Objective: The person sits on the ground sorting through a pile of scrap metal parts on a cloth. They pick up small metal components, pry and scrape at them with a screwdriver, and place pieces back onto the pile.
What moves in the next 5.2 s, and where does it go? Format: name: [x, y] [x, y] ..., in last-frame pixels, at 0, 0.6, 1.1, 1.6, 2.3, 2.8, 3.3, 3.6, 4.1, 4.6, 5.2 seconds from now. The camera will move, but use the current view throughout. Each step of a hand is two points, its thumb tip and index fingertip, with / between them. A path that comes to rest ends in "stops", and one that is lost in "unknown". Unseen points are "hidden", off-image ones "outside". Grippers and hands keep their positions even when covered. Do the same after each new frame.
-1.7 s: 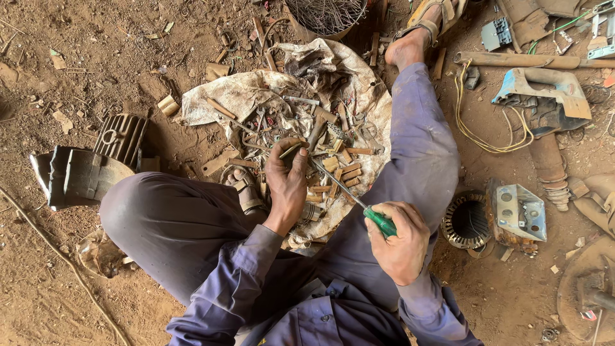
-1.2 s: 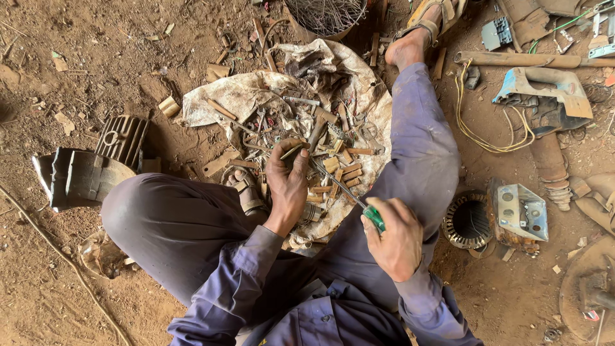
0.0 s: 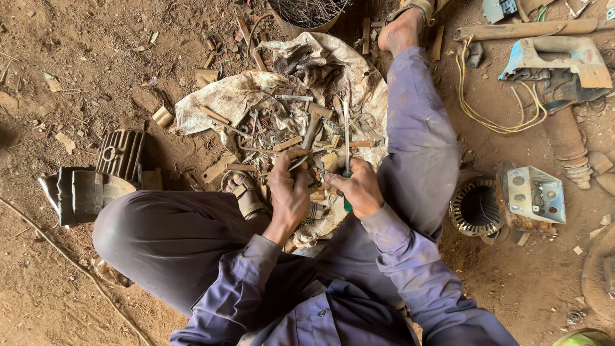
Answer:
green-handled screwdriver: [347, 159] [351, 160] [344, 170] [346, 174] [349, 191] [383, 212] [324, 176] [386, 211] [318, 177] [338, 160] [336, 167]
small metal and beige electrical component: [313, 167] [317, 174] [318, 176] [321, 173] [300, 157] [296, 153] [292, 153] [291, 151] [289, 150] [300, 169] [304, 173]
left hand: [303, 161]/[309, 153] [314, 172]/[314, 157] [317, 177]/[317, 160] [323, 177]/[319, 157] [286, 152]/[284, 137] [279, 151]/[281, 135] [277, 148]/[284, 131] [275, 156]/[275, 131] [275, 156]/[277, 141] [273, 149]/[305, 145] [274, 149]/[317, 146]
right hand: [325, 175]/[328, 168] [332, 179]/[330, 169] [325, 185]/[326, 173] [333, 175]/[335, 172] [352, 214]/[354, 189] [360, 222]/[354, 209] [343, 194]/[336, 181] [364, 214]/[360, 192] [341, 199]/[340, 185] [345, 181]/[340, 182] [332, 189]/[339, 183]

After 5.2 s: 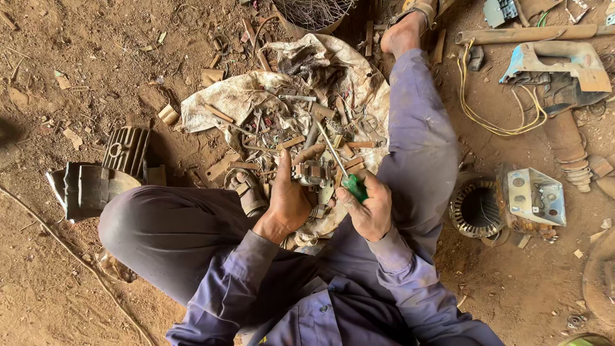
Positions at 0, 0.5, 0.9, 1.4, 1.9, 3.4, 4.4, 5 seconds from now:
green-handled screwdriver: [342, 167] [352, 181] [352, 202] [351, 202] [348, 201] [348, 209] [342, 221] [344, 221]
small metal and beige electrical component: [310, 173] [305, 163] [296, 159] [296, 159] [295, 157] [291, 172] [284, 171] [284, 171]
left hand: [282, 149]/[324, 147] [276, 149]/[313, 142] [271, 148]/[294, 136] [273, 148]/[291, 134] [275, 146]/[299, 145] [261, 150]/[305, 143] [253, 147]/[311, 136] [254, 155]/[302, 131]
right hand: [338, 189]/[345, 184] [355, 198]/[357, 176] [369, 225]/[367, 203] [366, 224]/[364, 202] [364, 225]/[362, 201] [356, 235]/[360, 215] [358, 245]/[357, 222] [360, 246]/[357, 221]

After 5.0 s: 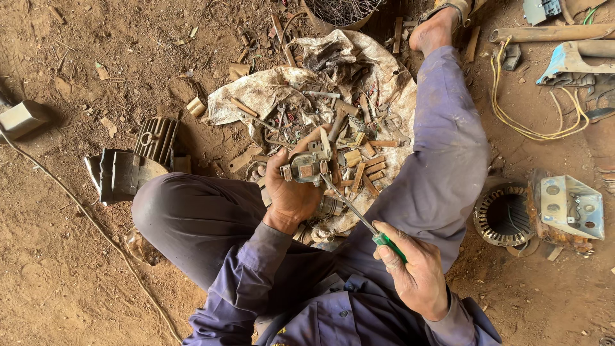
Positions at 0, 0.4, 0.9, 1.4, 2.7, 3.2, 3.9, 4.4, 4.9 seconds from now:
green-handled screwdriver: [364, 220] [365, 220] [374, 215] [376, 203] [371, 212] [366, 211] [349, 206] [353, 210] [354, 213]
left hand: [279, 149]/[327, 128] [290, 161]/[311, 118] [297, 164]/[311, 124] [294, 159]/[309, 124] [275, 143]/[317, 132] [284, 146]/[318, 135] [277, 143]/[328, 143] [264, 145]/[321, 143] [265, 146]/[321, 144]
right hand: [380, 246]/[378, 221] [379, 245]/[373, 223] [391, 235]/[383, 212] [391, 222]/[379, 198] [384, 240]/[386, 216] [380, 236]/[375, 218] [357, 227]/[350, 211] [362, 235]/[361, 216] [363, 238]/[362, 217]

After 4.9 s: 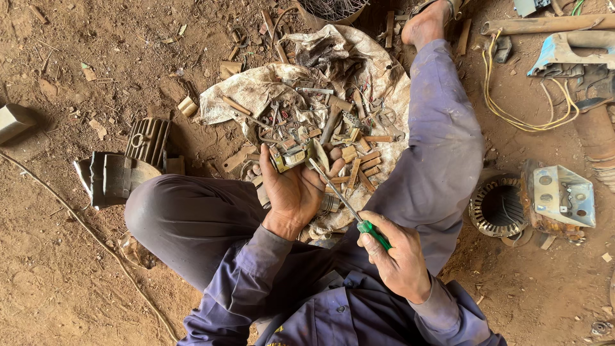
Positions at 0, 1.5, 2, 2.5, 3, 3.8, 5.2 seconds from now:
green-handled screwdriver: [352, 210] [326, 199] [339, 207] [359, 183] [360, 143] [378, 135] [373, 141]
small metal and beige electrical component: [295, 156] [296, 142] [303, 149] [315, 152] [338, 169] [348, 161] [345, 163]
left hand: [260, 146]/[316, 141] [260, 142]/[295, 132] [266, 143]/[297, 131] [298, 146]/[304, 145] [315, 162]/[317, 156] [322, 177]/[326, 152] [330, 174]/[331, 165]
right hand: [362, 235]/[360, 214] [333, 223]/[335, 206] [347, 229]/[350, 212] [353, 208]/[362, 188] [343, 185]/[360, 158] [355, 175]/[372, 151] [366, 169]/[363, 147]

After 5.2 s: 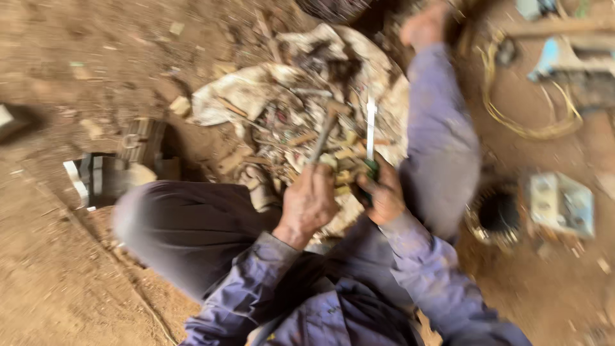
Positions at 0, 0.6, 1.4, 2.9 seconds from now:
green-handled screwdriver: [370, 149] [394, 132] [378, 150] [378, 152]
small metal and beige electrical component: [340, 171] [362, 167] [351, 175] [357, 177]
left hand: [324, 182]/[326, 173] [327, 155]/[336, 147] [340, 176]/[332, 165] [347, 187]/[342, 183]
right hand: [362, 178]/[360, 154] [374, 173]/[368, 144] [374, 177]/[366, 157] [380, 165]/[366, 148]

